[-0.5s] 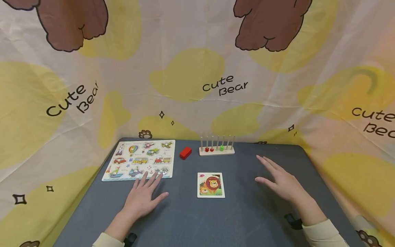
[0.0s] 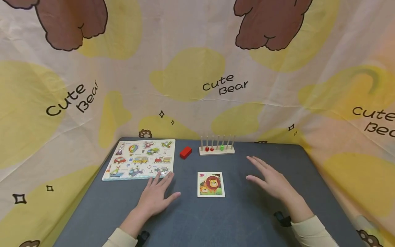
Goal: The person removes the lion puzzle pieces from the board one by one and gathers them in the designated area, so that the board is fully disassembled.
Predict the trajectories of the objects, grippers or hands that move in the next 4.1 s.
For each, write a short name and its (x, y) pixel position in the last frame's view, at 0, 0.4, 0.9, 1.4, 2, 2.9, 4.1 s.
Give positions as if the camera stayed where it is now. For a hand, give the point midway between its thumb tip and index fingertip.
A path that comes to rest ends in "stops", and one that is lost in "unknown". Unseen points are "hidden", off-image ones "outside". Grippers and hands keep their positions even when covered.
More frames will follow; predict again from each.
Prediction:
left hand: (174, 184) (181, 184) (188, 187) (195, 185) (196, 182) (200, 182) (199, 181)
right hand: (245, 168) (238, 169) (232, 171) (226, 173) (217, 175) (205, 177) (200, 178)

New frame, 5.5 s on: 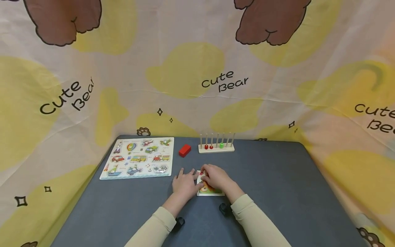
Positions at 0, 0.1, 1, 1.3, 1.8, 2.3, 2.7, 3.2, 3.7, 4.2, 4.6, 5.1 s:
jigsaw piece with pink mark: (202, 174) (202, 173) (202, 174) (201, 173) (204, 171) (208, 168) (211, 167) (216, 166) (221, 165) (227, 165) (231, 165) (235, 165)
right hand: (198, 176) (199, 176) (199, 175) (198, 174) (200, 171) (205, 167) (208, 166) (212, 165) (217, 163) (223, 162) (228, 162) (232, 163)

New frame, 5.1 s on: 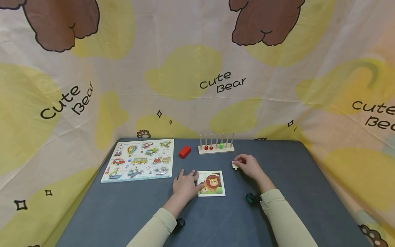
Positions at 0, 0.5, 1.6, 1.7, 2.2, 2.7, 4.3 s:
right hand: (232, 163) (233, 163) (230, 159) (228, 159) (220, 162) (214, 166) (203, 177)

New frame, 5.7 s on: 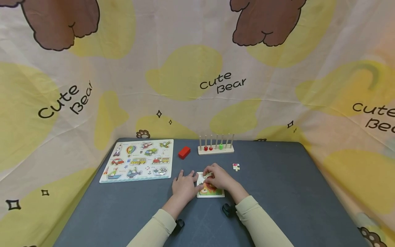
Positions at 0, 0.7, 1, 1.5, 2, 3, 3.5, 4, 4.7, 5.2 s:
jigsaw piece with red mane: (209, 175) (208, 176) (209, 174) (214, 169) (221, 166) (237, 164) (244, 163) (247, 164) stops
right hand: (202, 180) (203, 178) (203, 174) (211, 168) (218, 165) (235, 161) (243, 161) (246, 161) (245, 165) (245, 160)

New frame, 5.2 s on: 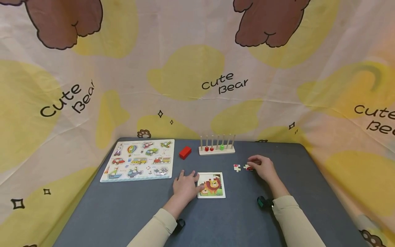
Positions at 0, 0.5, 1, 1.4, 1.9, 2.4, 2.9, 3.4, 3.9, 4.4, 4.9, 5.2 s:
jigsaw piece with mane and green foliage: (218, 178) (218, 178) (218, 178) (218, 178) (218, 178) (218, 178) (217, 177) (218, 177) (218, 176) (218, 173) (224, 167) (229, 166)
right hand: (246, 161) (239, 159) (230, 162) (223, 165) (218, 169) (213, 176) (213, 179) (213, 180) (213, 177) (214, 172) (222, 166) (227, 165)

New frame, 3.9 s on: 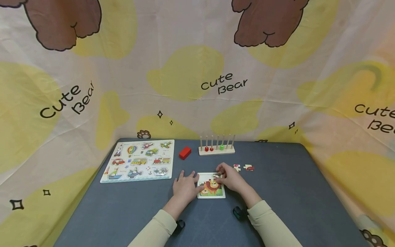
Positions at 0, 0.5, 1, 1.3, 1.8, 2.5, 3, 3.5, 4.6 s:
jigsaw piece with mane and green foliage: (218, 176) (218, 174) (224, 167) (229, 166) (237, 165) (253, 164) (260, 164) (260, 167) (260, 168)
right hand: (213, 177) (214, 172) (221, 166) (227, 165) (236, 163) (252, 161) (258, 161) (258, 164) (254, 156)

